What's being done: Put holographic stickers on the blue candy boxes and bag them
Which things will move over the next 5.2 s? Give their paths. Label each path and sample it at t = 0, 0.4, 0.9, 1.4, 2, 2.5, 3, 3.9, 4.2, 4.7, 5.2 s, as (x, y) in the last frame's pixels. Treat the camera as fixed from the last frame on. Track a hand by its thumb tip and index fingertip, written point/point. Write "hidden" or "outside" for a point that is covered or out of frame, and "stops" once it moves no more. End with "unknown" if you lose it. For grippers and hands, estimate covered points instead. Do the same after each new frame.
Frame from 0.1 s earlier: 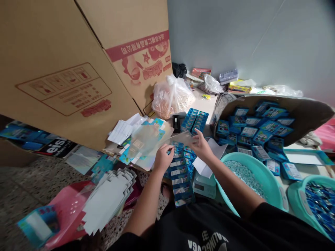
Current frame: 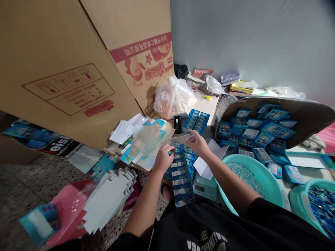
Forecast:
clear plastic bag: (180, 139) (182, 143) (190, 157) (186, 182) (188, 181) (186, 177) (187, 183) (189, 173) (172, 171) (156, 150) (154, 140)
left hand: (175, 150)/(178, 148) (171, 159)/(175, 154) (193, 172)/(193, 172) (209, 207)/(215, 201) (199, 213)/(204, 209) (172, 194)/(176, 181) (198, 207)/(188, 189) (175, 224)/(181, 219) (154, 174)/(132, 161) (144, 155)/(143, 154) (134, 133)/(135, 130)
right hand: (187, 141)/(189, 131) (188, 138)/(195, 130) (201, 166)/(194, 155) (200, 178)/(179, 170) (183, 173)/(181, 145) (198, 165)/(181, 156) (195, 164)/(185, 155) (199, 182)/(194, 145) (192, 165)/(178, 148) (187, 148)/(169, 141) (185, 133)/(174, 134)

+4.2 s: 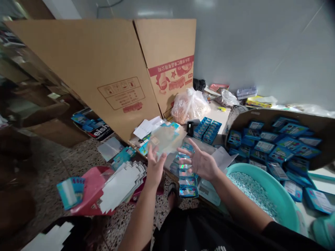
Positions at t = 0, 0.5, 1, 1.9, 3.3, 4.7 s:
clear plastic bag: (181, 153) (170, 139) (169, 133) (176, 135) (181, 138) (178, 140)
left hand: (167, 154)/(152, 144) (161, 142)/(160, 142) (155, 126)/(156, 125) (183, 147)/(181, 139) (180, 151)/(180, 148) (178, 150)/(178, 156)
right hand: (197, 149)/(188, 138) (195, 138)/(181, 134) (194, 129)/(186, 129) (189, 132)/(187, 130) (190, 149)/(188, 148) (189, 151)/(188, 152)

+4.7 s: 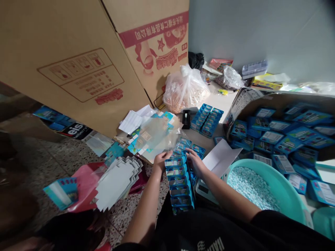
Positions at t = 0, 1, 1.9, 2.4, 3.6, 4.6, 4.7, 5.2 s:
clear plastic bag: (172, 137) (169, 135) (173, 136) (175, 138) (175, 143) (179, 160) stops
left hand: (173, 151)/(172, 156) (169, 158)/(170, 154) (169, 155)/(170, 152) (169, 162)/(172, 159) unknown
right hand: (185, 152)/(184, 150) (188, 151)/(184, 151) (189, 151)/(186, 153) (193, 157)/(188, 158) (188, 157)/(185, 154) (192, 172)/(188, 169) (192, 170)/(190, 163) (193, 175)/(190, 177)

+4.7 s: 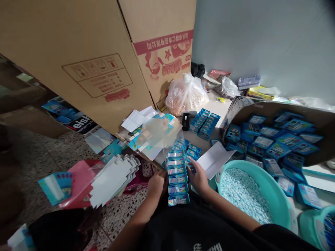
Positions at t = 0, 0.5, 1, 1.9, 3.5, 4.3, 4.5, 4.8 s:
tray of blue candy boxes: (177, 178) (177, 178) (177, 178) (177, 178) (177, 172) stops
clear plastic bag: (176, 158) (176, 157) (174, 153) (174, 156) (176, 163) (177, 165) stops
left hand: (169, 175)/(170, 173) (165, 179)/(167, 178) (164, 168)/(165, 166) (165, 171)/(166, 170) (172, 173)/(172, 169) (168, 183)/(171, 180) (168, 184)/(171, 181) (173, 183)/(172, 175)
right hand: (189, 166)/(187, 159) (189, 170)/(186, 172) (187, 162)/(183, 161) (184, 162)/(179, 161) (186, 168)/(182, 161) (191, 177)/(186, 177) (191, 179)/(185, 177) (190, 179)/(184, 174)

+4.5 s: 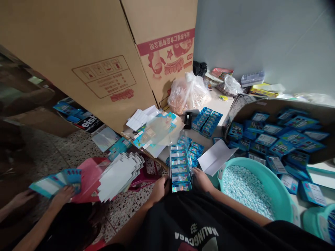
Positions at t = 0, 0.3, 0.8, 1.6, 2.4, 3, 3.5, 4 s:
tray of blue candy boxes: (180, 169) (180, 170) (181, 169) (178, 158) (180, 156) (180, 155) (179, 154) (175, 150)
clear plastic bag: (180, 162) (180, 163) (180, 164) (178, 157) (180, 155) (180, 154) (179, 154) (175, 150)
left hand: (171, 180)/(174, 177) (176, 179)/(175, 172) (180, 199)/(173, 172) (174, 180)/(173, 171) (175, 175)/(178, 164) (174, 174)/(174, 167) (166, 179)/(164, 158) (174, 165)/(172, 155)
right hand: (193, 176)/(188, 174) (192, 175)/(187, 171) (192, 189)/(188, 169) (188, 181)/(185, 169) (189, 178)/(185, 165) (189, 177)/(184, 166) (197, 178)/(200, 154) (175, 151)/(177, 152)

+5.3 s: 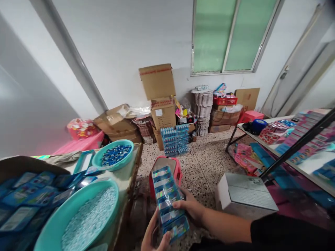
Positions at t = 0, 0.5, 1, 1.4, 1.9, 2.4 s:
tray of blue candy boxes: (170, 202) (203, 170) (187, 150) (187, 136) (185, 145) (183, 146)
clear plastic bag: (170, 202) (204, 171) (188, 150) (188, 137) (185, 145) (183, 146)
left hand: (172, 222)/(161, 204) (189, 176)/(180, 175) (180, 149)/(184, 152) (183, 140)/(185, 139) (183, 145)/(184, 146) (182, 148)/(181, 148)
right hand: (174, 207)/(170, 189) (207, 170)/(199, 162) (191, 142)/(189, 145) (195, 131)/(194, 133) unknown

